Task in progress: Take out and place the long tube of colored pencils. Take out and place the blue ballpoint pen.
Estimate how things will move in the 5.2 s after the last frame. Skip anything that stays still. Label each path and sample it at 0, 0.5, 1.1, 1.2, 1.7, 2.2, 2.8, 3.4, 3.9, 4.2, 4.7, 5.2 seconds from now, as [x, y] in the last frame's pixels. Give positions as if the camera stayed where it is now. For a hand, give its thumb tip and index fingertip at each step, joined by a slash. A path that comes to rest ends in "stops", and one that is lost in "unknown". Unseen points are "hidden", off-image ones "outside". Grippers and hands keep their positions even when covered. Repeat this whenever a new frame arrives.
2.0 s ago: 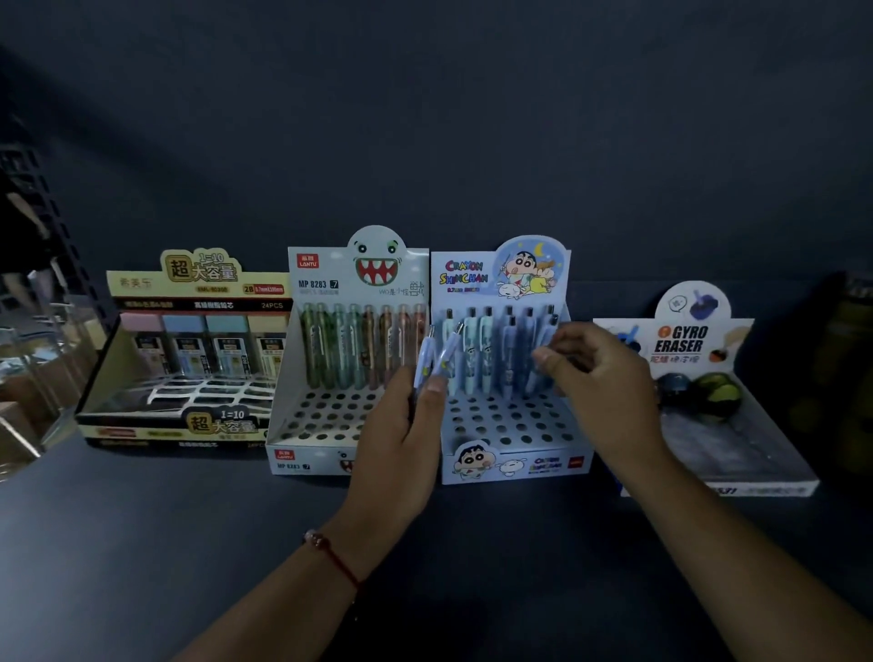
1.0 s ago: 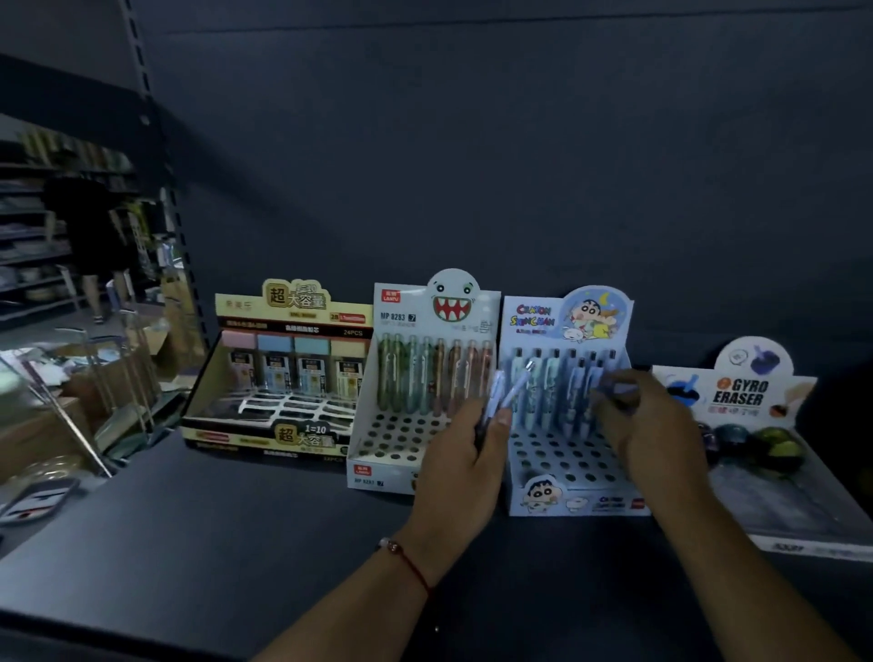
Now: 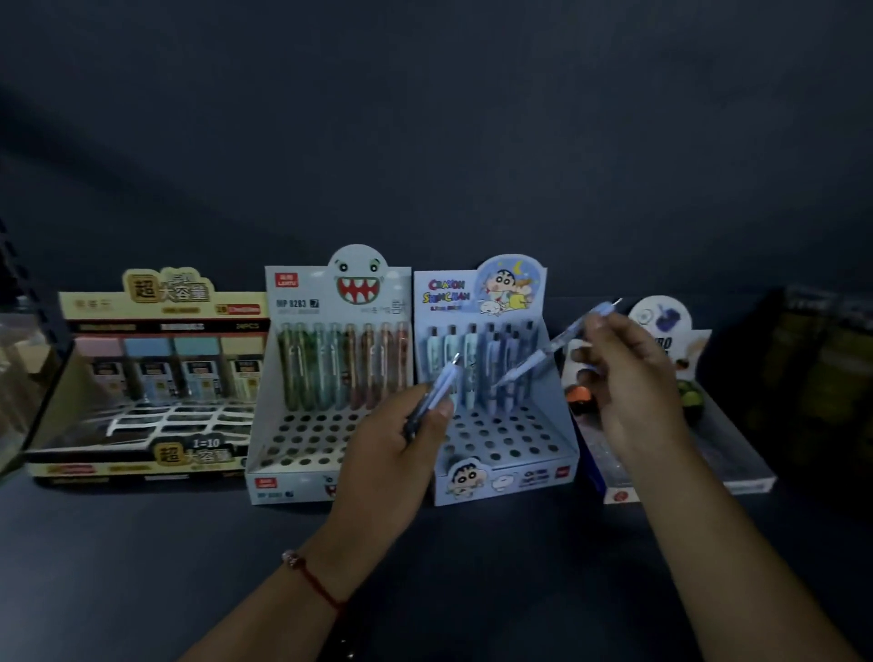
blue ballpoint pen: [557, 344] [546, 370] [531, 376] [529, 376] [530, 378] hidden hidden hidden hidden hidden hidden hidden
blue ballpoint pen: [432, 397] [433, 396] [435, 395] [436, 395] [434, 392] [476, 383] [514, 383] [497, 389] [495, 393] [537, 441] hidden hidden
left hand: [447, 403]/[457, 409] [445, 396]/[448, 438] [446, 396]/[451, 427] [446, 395]/[454, 425] [442, 395]/[457, 412] [460, 401]/[465, 441] [519, 499]/[526, 477] [521, 503]/[528, 473] [516, 511]/[520, 489] outside unknown
right hand: [587, 319]/[583, 323] [552, 352]/[547, 343] [530, 355]/[527, 360] [528, 356]/[527, 362] [532, 348]/[539, 330] [497, 358]/[478, 354] [532, 345]/[520, 335] [505, 359]/[501, 357] [500, 389]/[496, 385] [721, 630]/[697, 572] unknown

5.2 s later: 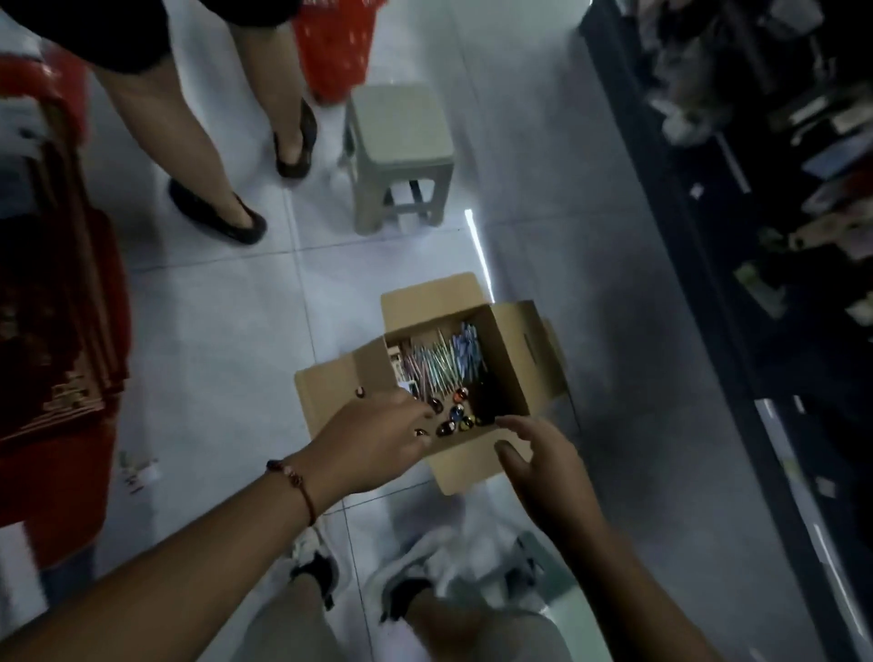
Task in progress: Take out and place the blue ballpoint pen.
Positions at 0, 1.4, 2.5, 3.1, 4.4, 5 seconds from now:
left hand: [432, 434]/[437, 407] [458, 361]/[457, 372] unknown
right hand: [498, 446]/[491, 417] [472, 368]/[471, 370] unknown

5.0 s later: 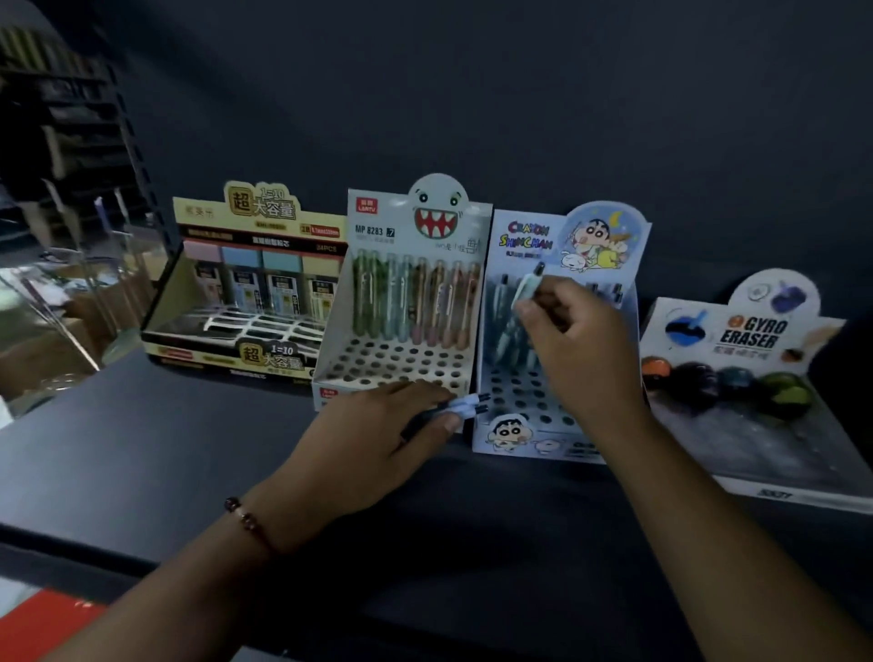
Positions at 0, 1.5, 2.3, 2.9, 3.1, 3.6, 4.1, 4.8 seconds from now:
mint green ballpoint pen: [518, 314] [502, 330] stops
blue ballpoint pen: [445, 414] [504, 449] [689, 406] [610, 354] [596, 356] [586, 351] [595, 353] [595, 353]
blue ballpoint pen: [441, 407] [479, 459] [552, 468] [537, 463] [534, 459] [534, 457] [540, 467] [584, 459]
left hand: [455, 411]/[454, 392] [508, 471]/[493, 428] [574, 477]/[554, 446] [560, 462]/[549, 438] [560, 459]/[547, 443] [555, 456]/[545, 437] [556, 468]/[557, 447] [559, 478]/[554, 452]
right hand: [522, 297]/[519, 290] [523, 438]/[511, 438] [694, 303]/[700, 348] [613, 311]/[614, 335] [589, 323]/[601, 352] [571, 340]/[593, 335] [596, 412]/[592, 390] [620, 443]/[620, 427]

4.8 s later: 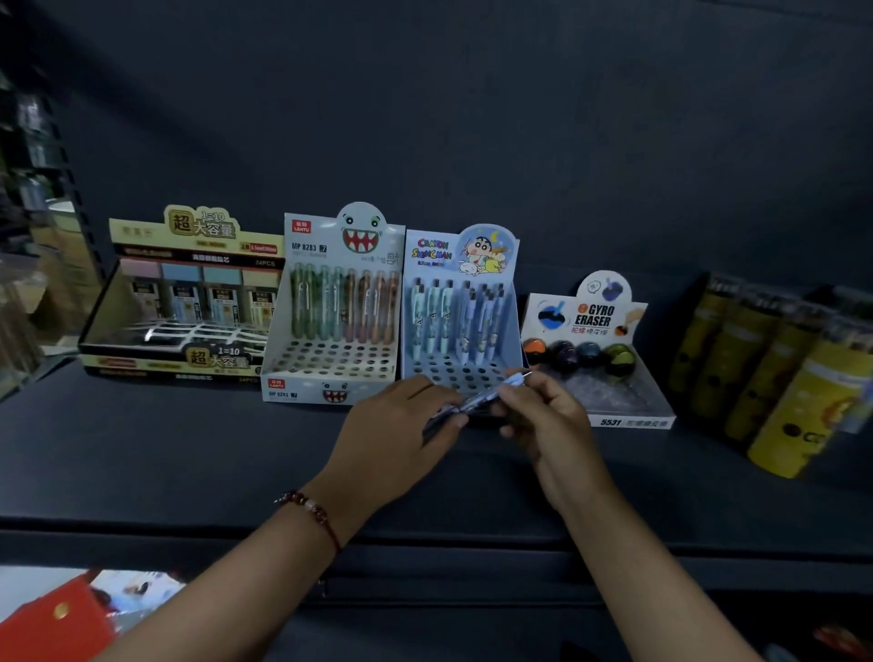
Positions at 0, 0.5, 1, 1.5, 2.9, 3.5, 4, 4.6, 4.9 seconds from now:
blue ballpoint pen: [477, 401] [539, 332] [510, 322] [496, 333] hidden hidden hidden hidden hidden
left hand: [460, 413]/[458, 401] [452, 422]/[458, 407] [444, 421]/[451, 413] [439, 427]/[448, 413] unknown
right hand: [500, 387]/[500, 377] [557, 311]/[562, 299] [510, 297]/[520, 281] [494, 313]/[507, 294] unknown

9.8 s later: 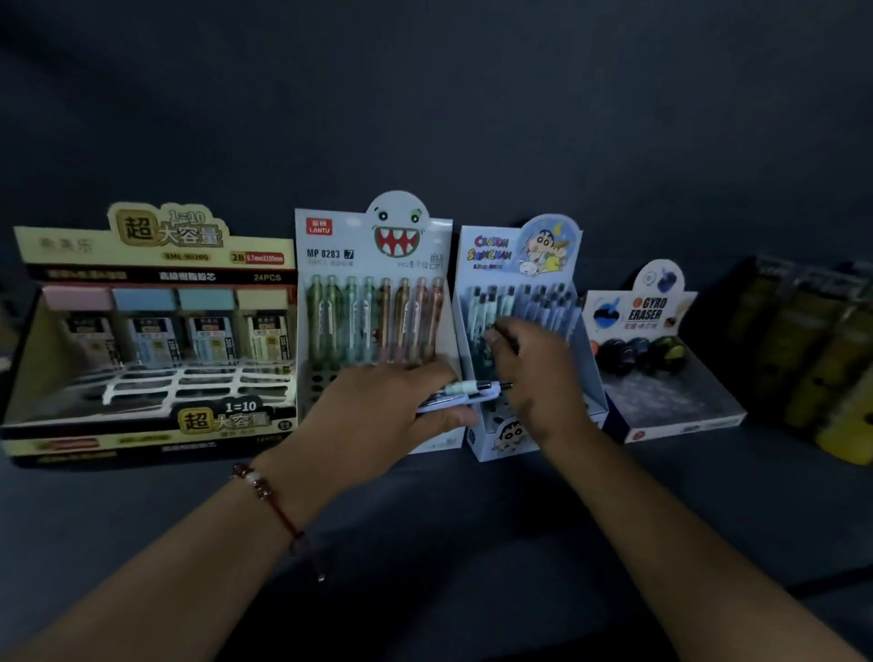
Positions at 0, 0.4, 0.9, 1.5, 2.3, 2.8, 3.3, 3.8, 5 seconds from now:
mint green ballpoint pen: [491, 344] [498, 337] [479, 331] stops
blue ballpoint pen: [447, 401] [449, 398] [457, 399] [546, 400] [603, 340] [593, 349] [578, 348] stops
blue ballpoint pen: hidden hidden hidden [449, 382] [453, 398] [463, 391] [464, 392] [487, 375] [604, 335]
mint green ballpoint pen: [439, 392] [441, 387] [444, 387] [442, 375] [463, 391] [469, 384] [471, 386] [461, 375] [465, 390]
left hand: [476, 415]/[454, 381] [479, 409]/[458, 376] [484, 413]/[458, 410] [474, 387]/[439, 410] [474, 397]/[479, 358] [480, 390]/[487, 352] [489, 395]/[493, 374] [481, 380]/[464, 410] [473, 391]/[481, 386]
right hand: [489, 333]/[494, 357] [495, 334]/[494, 359] [509, 383]/[489, 368] [602, 371]/[587, 395] [622, 311]/[601, 316] [599, 329]/[591, 333] [595, 334]/[593, 325] [498, 375]/[484, 354] [626, 321]/[613, 303]

